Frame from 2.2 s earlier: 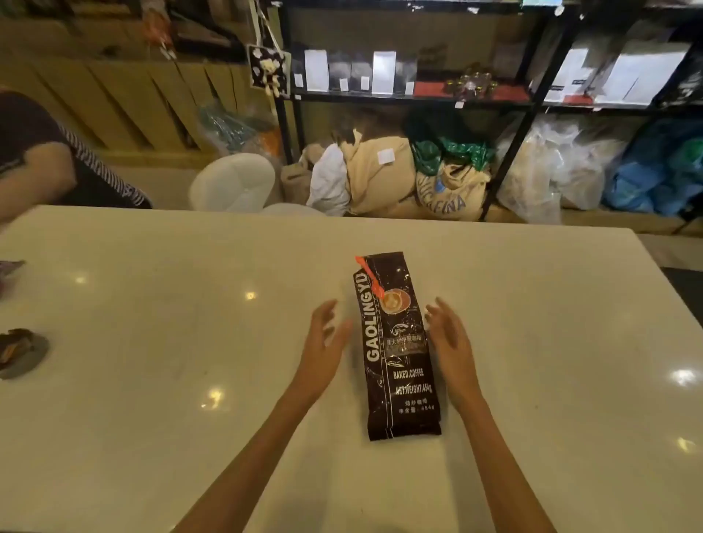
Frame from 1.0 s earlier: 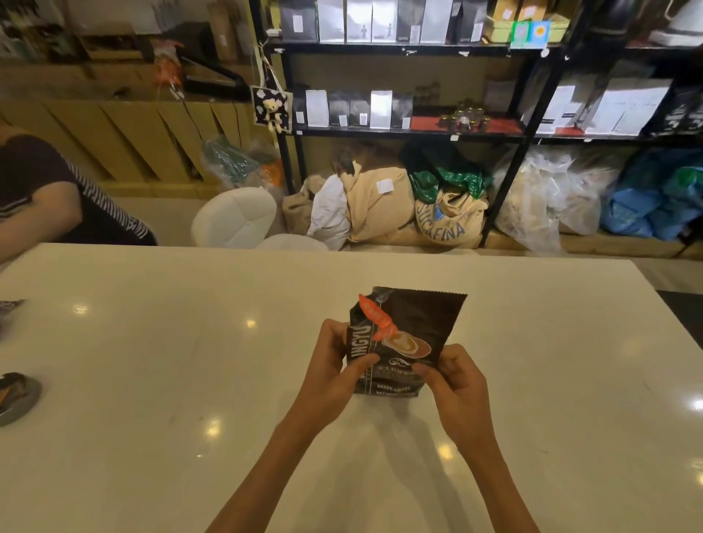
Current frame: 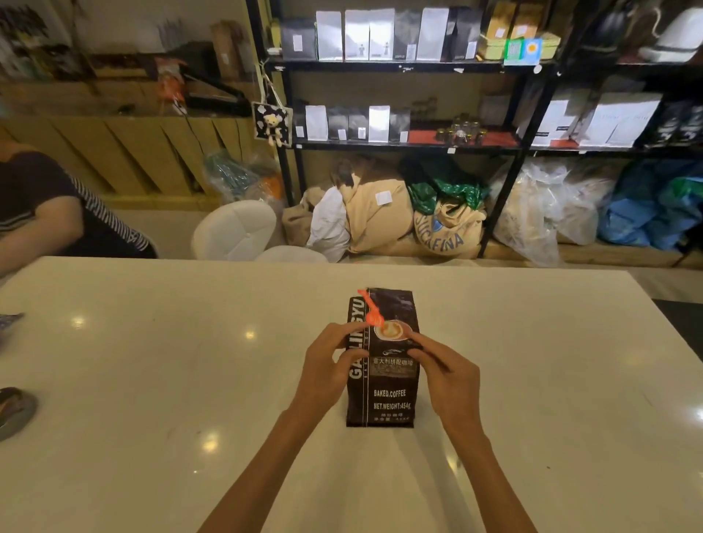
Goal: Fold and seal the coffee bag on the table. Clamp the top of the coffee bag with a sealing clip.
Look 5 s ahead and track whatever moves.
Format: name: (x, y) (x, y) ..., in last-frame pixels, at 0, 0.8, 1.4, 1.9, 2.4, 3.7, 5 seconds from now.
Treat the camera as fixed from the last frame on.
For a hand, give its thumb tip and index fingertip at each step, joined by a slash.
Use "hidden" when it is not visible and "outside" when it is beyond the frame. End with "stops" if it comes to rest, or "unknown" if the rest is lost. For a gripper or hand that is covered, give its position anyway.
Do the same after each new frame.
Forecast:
dark brown coffee bag: (382, 365) (383, 378) (377, 389) (386, 390) (391, 391) (398, 390) (372, 376)
light blue sealing clip: hidden (458, 414) (458, 414) (449, 380) (403, 371) (415, 359) (451, 349)
left hand: (360, 349)/(366, 324) (369, 335)/(366, 333) (354, 336)/(356, 340) (373, 353)/(383, 362) (376, 351)/(382, 366) (372, 346)/(382, 364) (357, 349)/(344, 335)
right hand: (416, 352)/(413, 330) (402, 325)/(403, 326) (403, 348)/(387, 380) (444, 385)/(447, 366) (404, 369)/(402, 355) (433, 354)/(429, 340) (468, 360)/(461, 352)

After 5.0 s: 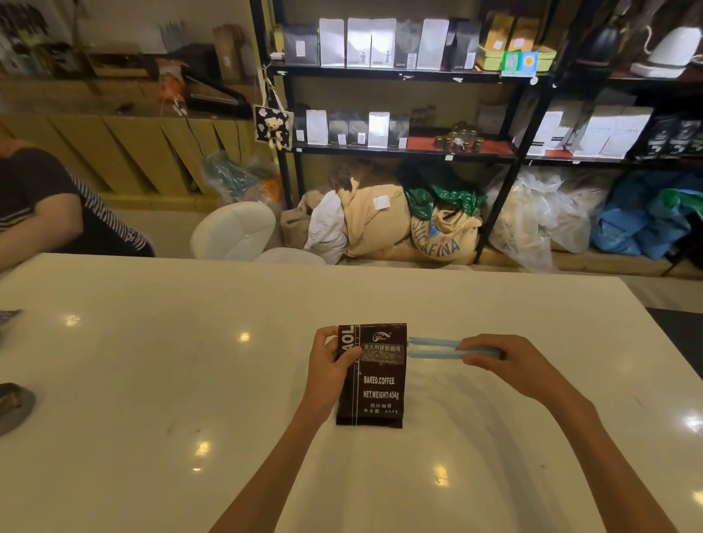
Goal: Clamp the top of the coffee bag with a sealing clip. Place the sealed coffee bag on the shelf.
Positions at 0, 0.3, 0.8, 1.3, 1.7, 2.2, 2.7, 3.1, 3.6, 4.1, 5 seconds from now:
dark brown coffee bag: (372, 375) (376, 382) (390, 392) (387, 394) (386, 389) (383, 386) (384, 385) (384, 385) (371, 359) (351, 348) (549, 443)
light blue sealing clip: (450, 348) (442, 347) (394, 347) (390, 349) (390, 346) (382, 342) (380, 341) (380, 342) (362, 320) (344, 305) (573, 388)
left hand: (358, 348)/(345, 334) (364, 350)/(353, 339) (379, 357)/(360, 336) (375, 354)/(360, 334) (376, 352)/(364, 327) (359, 336)/(361, 335) (357, 336)/(357, 336) (358, 336)/(357, 337) (356, 338)/(356, 336) (330, 325)/(330, 328) (533, 425)/(527, 420)
right hand: (466, 360)/(460, 352) (458, 358)/(452, 351) (407, 352)/(417, 331) (404, 354)/(405, 338) (400, 351)/(401, 339) (394, 345)/(396, 336) (392, 343)/(394, 335) (392, 343)/(393, 335) (373, 340)/(384, 330) (364, 332)/(364, 330) (603, 447)/(566, 432)

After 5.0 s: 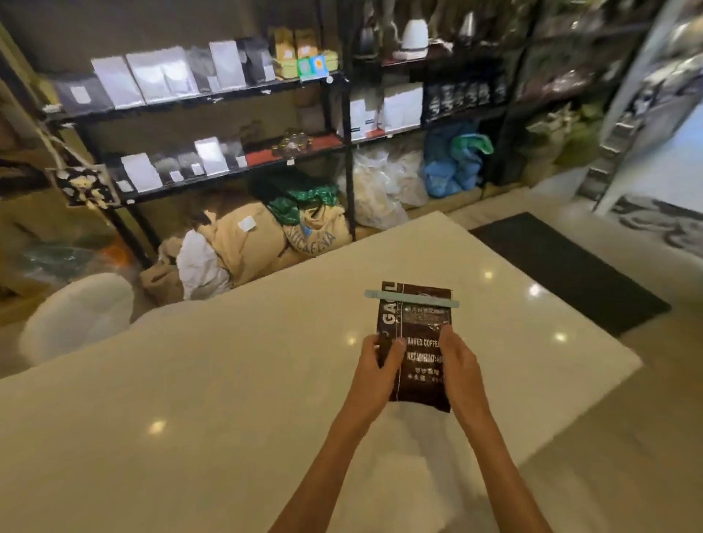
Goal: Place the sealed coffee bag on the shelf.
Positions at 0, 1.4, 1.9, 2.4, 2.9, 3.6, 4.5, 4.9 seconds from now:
dark brown coffee bag: (414, 345) outside (535, 113) (410, 100) (317, 98) (244, 126) (251, 146) (251, 147)
light blue sealing clip: (412, 298) outside (524, 94) (398, 85) (304, 86) (240, 123) (245, 138) (244, 140)
left hand: (396, 337)/(396, 338) outside/(691, 159) (530, 112)/(522, 110) (406, 98)/(399, 102) (312, 99)/(307, 102) (225, 130)/(222, 123) (225, 144)/(230, 143) (228, 143)/(232, 142)
right hand: (440, 326)/(425, 332) outside (543, 109)/(535, 115) (412, 72)/(403, 72) (311, 84)/(301, 82) (245, 123)/(240, 120) (248, 137)/(244, 135) (247, 138)/(243, 136)

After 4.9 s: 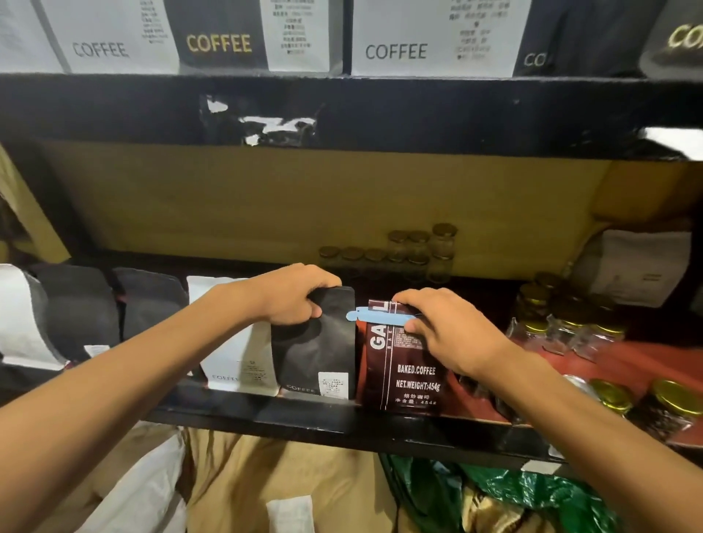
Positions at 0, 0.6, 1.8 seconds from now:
light blue sealing clip: (389, 318) (387, 318) (412, 321)
left hand: (318, 310)/(336, 314) (367, 316)/(369, 309) (304, 299)/(301, 260)
right hand: (404, 319)/(392, 298) (390, 306)/(403, 274) (452, 358)/(428, 340)

